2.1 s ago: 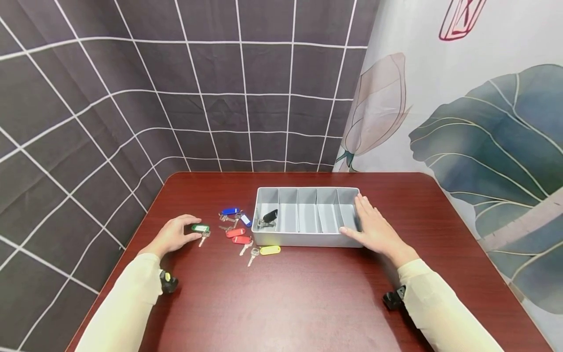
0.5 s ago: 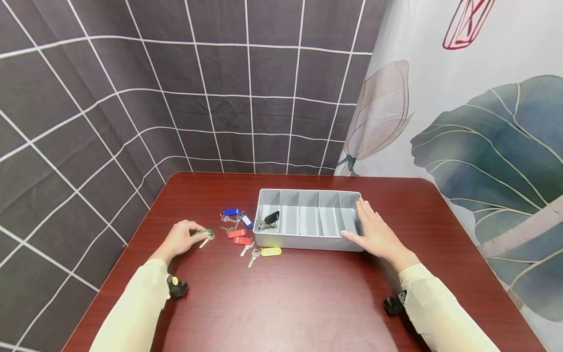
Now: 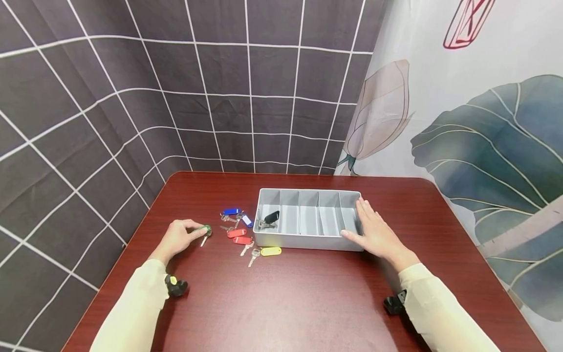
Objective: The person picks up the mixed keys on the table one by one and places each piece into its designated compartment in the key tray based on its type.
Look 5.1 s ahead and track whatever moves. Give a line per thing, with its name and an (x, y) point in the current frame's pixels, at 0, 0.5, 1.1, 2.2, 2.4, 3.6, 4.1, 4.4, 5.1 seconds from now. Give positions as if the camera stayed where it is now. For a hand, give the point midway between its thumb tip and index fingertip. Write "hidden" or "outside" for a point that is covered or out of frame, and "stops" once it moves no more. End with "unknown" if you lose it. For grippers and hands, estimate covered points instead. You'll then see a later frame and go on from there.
key with green tag: (208, 231) (210, 222) (224, 214) (271, 209) (276, 210) (293, 214) (288, 222) (288, 225) (285, 232)
left hand: (209, 230) (211, 224) (226, 216) (273, 210) (278, 210) (296, 214) (295, 218) (296, 219) (294, 214)

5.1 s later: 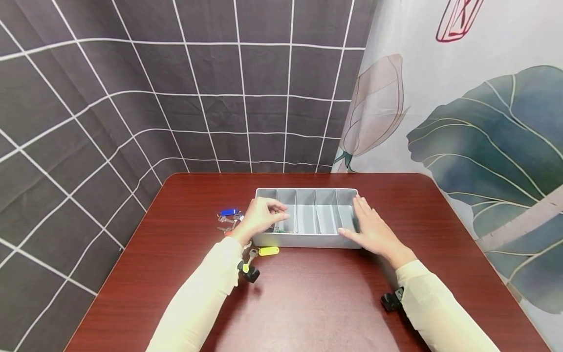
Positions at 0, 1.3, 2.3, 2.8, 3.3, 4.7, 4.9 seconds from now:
left hand: (290, 213) (240, 207) (224, 224) (227, 231) stops

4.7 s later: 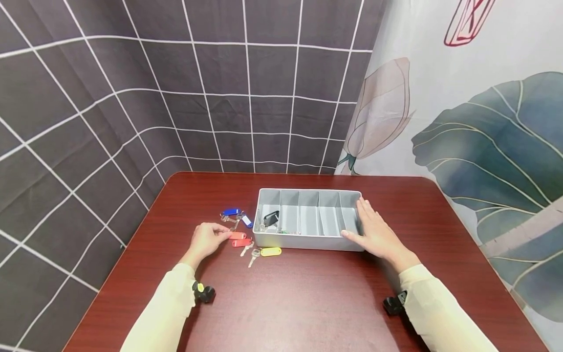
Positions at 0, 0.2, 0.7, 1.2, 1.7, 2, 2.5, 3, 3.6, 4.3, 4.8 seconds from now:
key with red tag: (237, 236) (235, 236) (231, 235) (232, 231) (233, 224) (236, 220) (239, 222) (255, 221) (274, 217) (297, 213) (305, 215)
left hand: (232, 234) (231, 233) (229, 228) (229, 223) (232, 218) (236, 213) (244, 212) (260, 210) (279, 206) (304, 202) (311, 205)

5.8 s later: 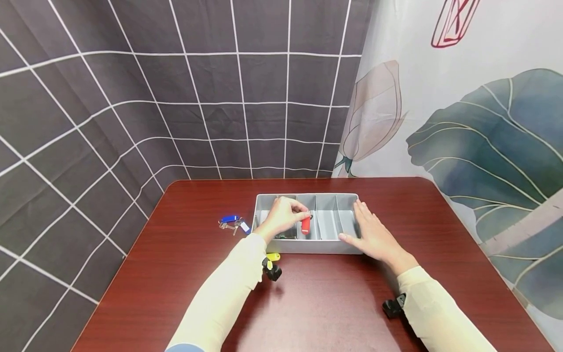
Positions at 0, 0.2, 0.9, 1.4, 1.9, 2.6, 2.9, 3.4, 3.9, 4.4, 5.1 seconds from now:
key with red tag: (305, 224) (305, 224) (309, 236) stops
left hand: (313, 214) (313, 214) (311, 213) (305, 206) (287, 200) (258, 203) (247, 210) (239, 223) (236, 236) (238, 245) (245, 253)

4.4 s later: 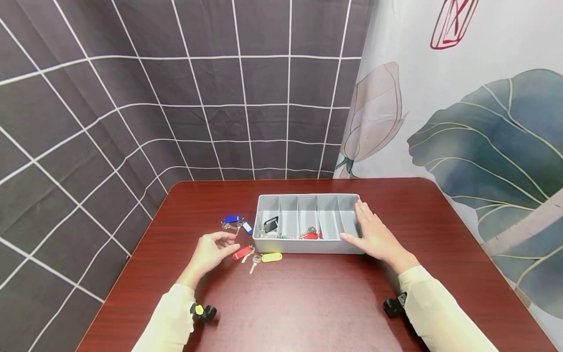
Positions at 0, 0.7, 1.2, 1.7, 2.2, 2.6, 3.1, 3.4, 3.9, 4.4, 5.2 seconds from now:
key with red tag: (243, 252) (244, 251) (244, 252) (244, 251) (244, 251) (243, 251) (242, 250) (243, 251) (243, 251) (241, 248) (238, 240)
left hand: (240, 244) (247, 253) (250, 254) (249, 254) (249, 254) (247, 256) (246, 255) (246, 256) (246, 256) (244, 252) (240, 245)

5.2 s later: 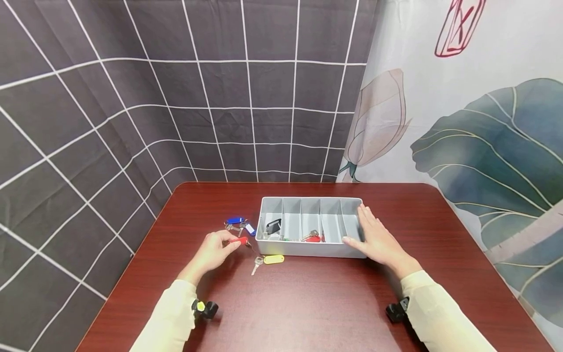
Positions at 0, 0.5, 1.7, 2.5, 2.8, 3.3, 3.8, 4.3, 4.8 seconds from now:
key with red tag: (242, 241) (241, 234) (261, 219) (286, 212) (295, 213) (305, 218) (309, 222) stops
left hand: (243, 245) (244, 238) (264, 222) (289, 215) (299, 215) (308, 220) (314, 223) (315, 226) (316, 228)

